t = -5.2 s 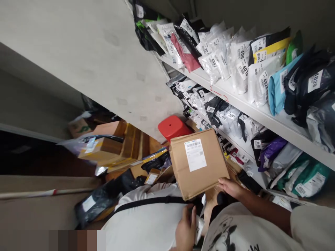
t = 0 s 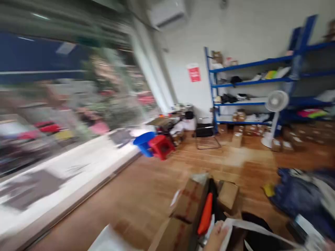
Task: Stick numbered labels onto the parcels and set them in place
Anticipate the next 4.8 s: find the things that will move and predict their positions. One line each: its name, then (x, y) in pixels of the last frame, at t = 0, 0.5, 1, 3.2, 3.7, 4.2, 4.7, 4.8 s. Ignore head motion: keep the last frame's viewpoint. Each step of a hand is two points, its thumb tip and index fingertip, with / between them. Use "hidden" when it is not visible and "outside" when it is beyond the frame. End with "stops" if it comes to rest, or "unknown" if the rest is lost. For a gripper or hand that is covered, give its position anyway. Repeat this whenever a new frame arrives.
strip of numbered labels: (243, 226) (272, 140) (271, 120) hidden hidden hidden (274, 136) (274, 136)
number label 4012: hidden hidden (274, 118) (287, 133) (290, 142) hidden hidden hidden

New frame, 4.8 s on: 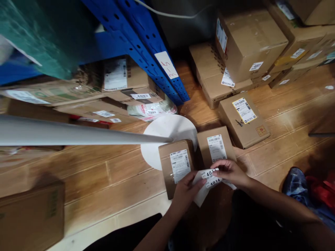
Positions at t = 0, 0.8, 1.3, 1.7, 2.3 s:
strip of numbered labels: (208, 182) (209, 199) (202, 210) (201, 215) (214, 201)
left hand: (206, 178)/(205, 178) (209, 191)/(209, 194) (205, 201)/(207, 201) (204, 204)/(202, 211) (198, 212)/(203, 209)
right hand: (212, 175)/(209, 170) (209, 192)/(211, 191) (206, 200)/(208, 198) (206, 195)/(208, 194) (230, 168)/(236, 168)

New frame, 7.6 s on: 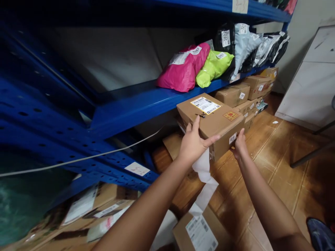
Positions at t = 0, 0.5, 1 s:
strip of numbered labels: (205, 181) (197, 193) (208, 184)
cardboard box with yellow-edged shipping label: (210, 122) (209, 134) (206, 127)
number label 4012: (232, 138) (229, 153) (224, 147)
left hand: (218, 135)/(198, 116) (207, 169)/(186, 141) (208, 153)/(194, 139)
right hand: (242, 127)/(235, 133) (244, 133)/(242, 126) (227, 118)/(228, 115)

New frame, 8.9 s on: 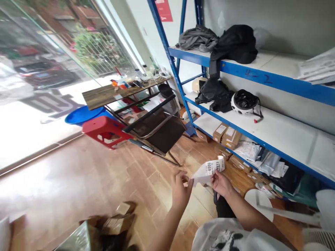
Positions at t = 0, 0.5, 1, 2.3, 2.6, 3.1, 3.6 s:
strip of numbered labels: (209, 171) (196, 150) (175, 154) (168, 191) (182, 178) (190, 171) (193, 170)
taped cardboard box with white shipping label: (207, 172) (207, 172) (207, 172) (207, 172) (207, 172) (204, 174) (205, 157)
number label 4008: (209, 168) (194, 145) hidden (206, 177) (205, 182) (206, 178) (210, 160)
left hand: (192, 179)/(193, 178) (189, 143)/(190, 145) (174, 154)/(168, 160) (164, 185)/(164, 188) (187, 171)/(185, 172) (193, 182)/(201, 175) (199, 166)/(202, 157)
right hand: (211, 171)/(214, 171) (193, 154)/(194, 154) (172, 157)/(175, 157) (207, 176)/(208, 179) (210, 181)/(206, 183) (202, 182)/(206, 179) (207, 163)/(211, 160)

